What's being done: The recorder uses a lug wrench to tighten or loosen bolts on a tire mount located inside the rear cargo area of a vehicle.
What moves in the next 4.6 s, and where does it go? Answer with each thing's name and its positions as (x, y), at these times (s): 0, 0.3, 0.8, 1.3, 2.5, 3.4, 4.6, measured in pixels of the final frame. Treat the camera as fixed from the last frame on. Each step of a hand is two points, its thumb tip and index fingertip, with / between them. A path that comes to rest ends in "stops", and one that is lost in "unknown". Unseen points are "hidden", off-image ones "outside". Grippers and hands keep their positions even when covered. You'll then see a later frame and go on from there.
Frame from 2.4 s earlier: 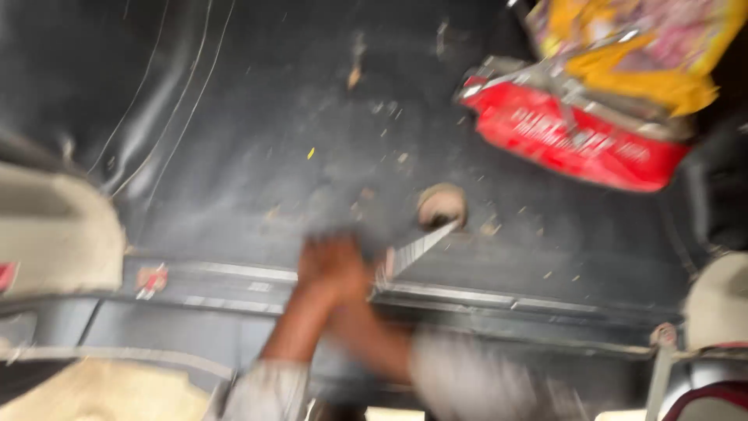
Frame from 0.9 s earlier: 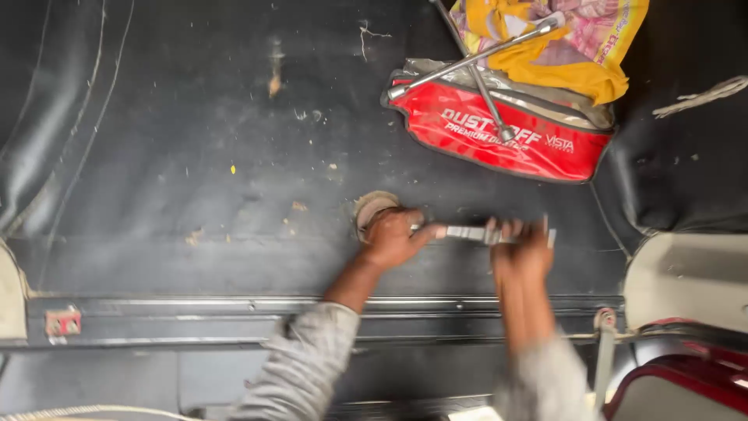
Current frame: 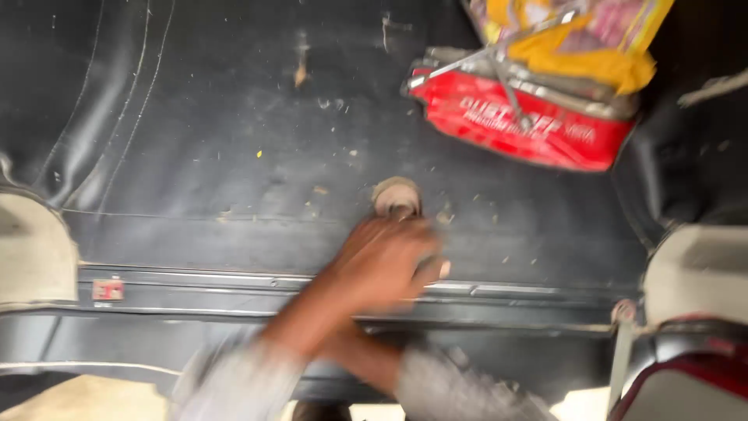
L-shaped metal lug wrench: (403, 263) (401, 286) (476, 272) (484, 240) (332, 219) (424, 286) (490, 234)
left hand: (443, 271)/(426, 259) (437, 236)/(423, 234) (459, 205)/(448, 212) (452, 204)/(433, 213) (427, 220)/(424, 210) (446, 189)/(431, 203) (446, 185)/(434, 209)
right hand: (297, 329)/(301, 328) (390, 384)/(397, 369) (486, 342)/(498, 341) (577, 255)/(535, 245) (255, 245)/(264, 244) (413, 374)/(425, 371) (590, 278)/(545, 272)

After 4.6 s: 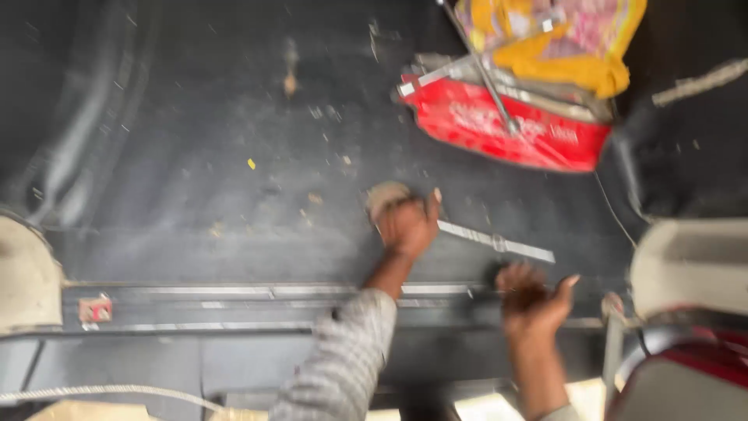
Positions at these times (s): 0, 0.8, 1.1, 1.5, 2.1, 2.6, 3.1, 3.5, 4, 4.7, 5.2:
L-shaped metal lug wrench: (482, 239) (428, 134) (330, 206) (333, 201) (405, 294) (404, 295) (375, 271) (462, 219) (463, 203) (418, 143) (323, 203)
left hand: (437, 191)/(425, 215) (430, 183)/(422, 207) (421, 218)/(408, 235) (363, 289)/(348, 291) (427, 237)/(431, 218) (432, 243)/(414, 236) (415, 240)/(407, 235) (444, 202)/(422, 210) (444, 213)/(417, 207) (422, 191)/(415, 203) (374, 319)/(368, 310)
right hand: (577, 278)/(535, 274) (572, 73)/(522, 91) (284, 161)/(285, 169) (227, 183)/(243, 189) (389, 377)/(400, 376) (390, 381)/(402, 380) (404, 331)/(408, 320) (483, 238)/(497, 248) (536, 160)/(519, 160) (519, 81)/(474, 102) (220, 184)/(239, 199)

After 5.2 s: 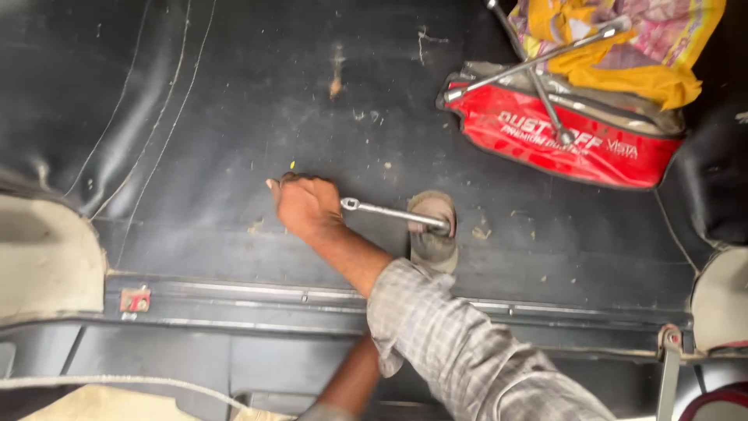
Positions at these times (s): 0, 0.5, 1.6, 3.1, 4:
L-shaped metal lug wrench: (369, 208) (438, 311) (527, 247) (375, 211) (414, 271)
left hand: (409, 330)/(402, 321) (477, 243)/(475, 214) (496, 244)/(461, 222) (457, 207)/(453, 220) (427, 276)/(409, 259)
right hand: (270, 184)/(286, 200) (419, 405)/(436, 406) (610, 271)/(615, 275) (273, 196)/(299, 203) (329, 339)/(344, 337)

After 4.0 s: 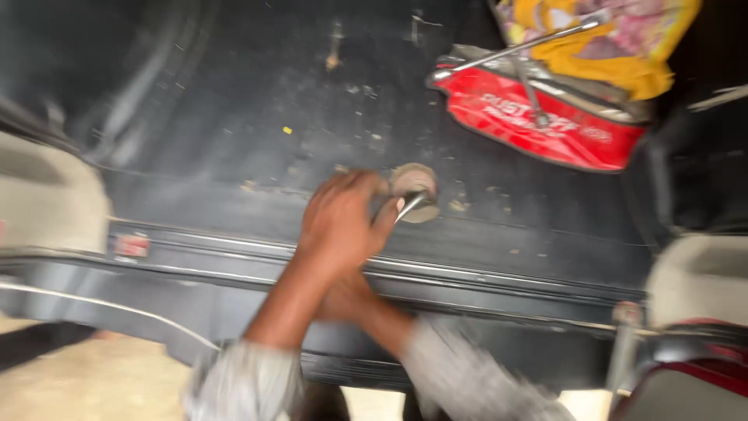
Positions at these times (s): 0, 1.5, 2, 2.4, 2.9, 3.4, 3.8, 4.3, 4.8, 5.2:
L-shaped metal lug wrench: (395, 218) (498, 212) (462, 130) (476, 148) (390, 259) (362, 194) (494, 157) (485, 147) (399, 256) (359, 234)
left hand: (403, 210)/(389, 197) (470, 202)/(445, 186) (452, 176)/(437, 181) (456, 183)/(440, 187) (437, 195)/(414, 175) (236, 210)/(225, 207) (264, 207)/(240, 205) (270, 206)/(242, 203) (264, 210)/(238, 203) (255, 220)/(241, 206)
right hand: (314, 282)/(328, 283) (582, 206)/(559, 203) (473, 64)/(483, 57) (496, 101)/(504, 102) (347, 323)/(345, 310) (291, 202)/(283, 189) (519, 135)/(536, 128) (508, 142)/(517, 92) (361, 342)/(354, 330) (318, 327)/(290, 295)

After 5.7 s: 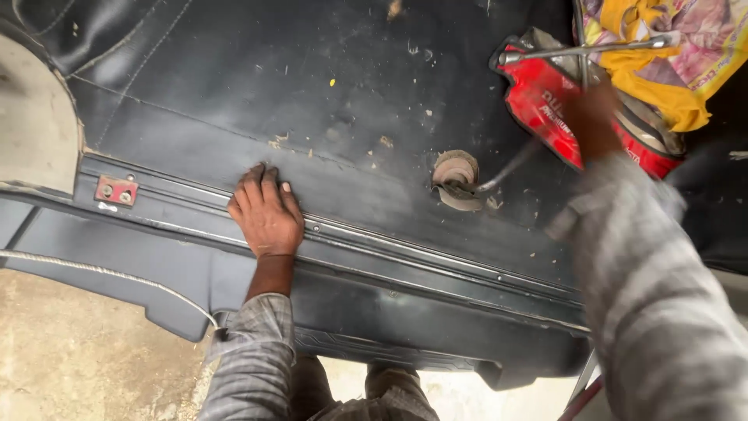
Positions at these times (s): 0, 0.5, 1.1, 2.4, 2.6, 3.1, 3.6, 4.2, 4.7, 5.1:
L-shaped metal lug wrench: (526, 152) (440, 265) (517, 179) (505, 244) (417, 248) (520, 166) (535, 153) (400, 176) (527, 225) (399, 197)
left hand: (284, 186)/(272, 169) (281, 189)/(267, 171) (274, 196)/(258, 175) (283, 190)/(268, 172) (280, 191)/(266, 171) (275, 192)/(262, 174) (283, 191)/(270, 173) (279, 187)/(265, 170) (286, 187)/(273, 172) (282, 192)/(267, 174)
right hand: (556, 101)/(575, 99) (411, 333)/(412, 317) (539, 157)/(559, 154) (515, 267)/(520, 295) (372, 292)/(377, 284) (545, 162)/(563, 159) (547, 153)/(565, 121) (336, 191)/(346, 190) (552, 229)/(562, 252) (324, 220)/(338, 219)

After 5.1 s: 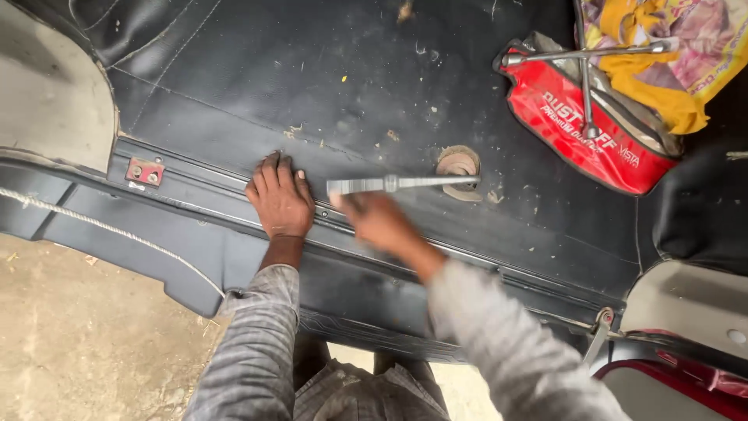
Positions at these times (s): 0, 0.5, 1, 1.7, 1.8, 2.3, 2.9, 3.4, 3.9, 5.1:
L-shaped metal lug wrench: (409, 182) (526, 160) (528, 147) (423, 90) (497, 128) (440, 269) (392, 206) (472, 244) (449, 247) (529, 152)
left hand: (300, 175)/(287, 158) (450, 208)/(435, 183) (469, 227)/(460, 206) (380, 215)/(360, 195) (408, 219)/(391, 199) (500, 204)/(470, 172) (368, 228)/(343, 227) (512, 272)/(512, 278) (475, 286)/(471, 286) (501, 174)/(505, 155)
right hand: (339, 201)/(352, 203) (525, 157)/(543, 166) (540, 138)/(558, 118) (392, 91)/(402, 99) (482, 86)/(490, 97) (427, 313)/(424, 306) (540, 264)/(550, 260) (560, 275)/(580, 273) (559, 277)/(581, 274) (547, 145)/(560, 135)

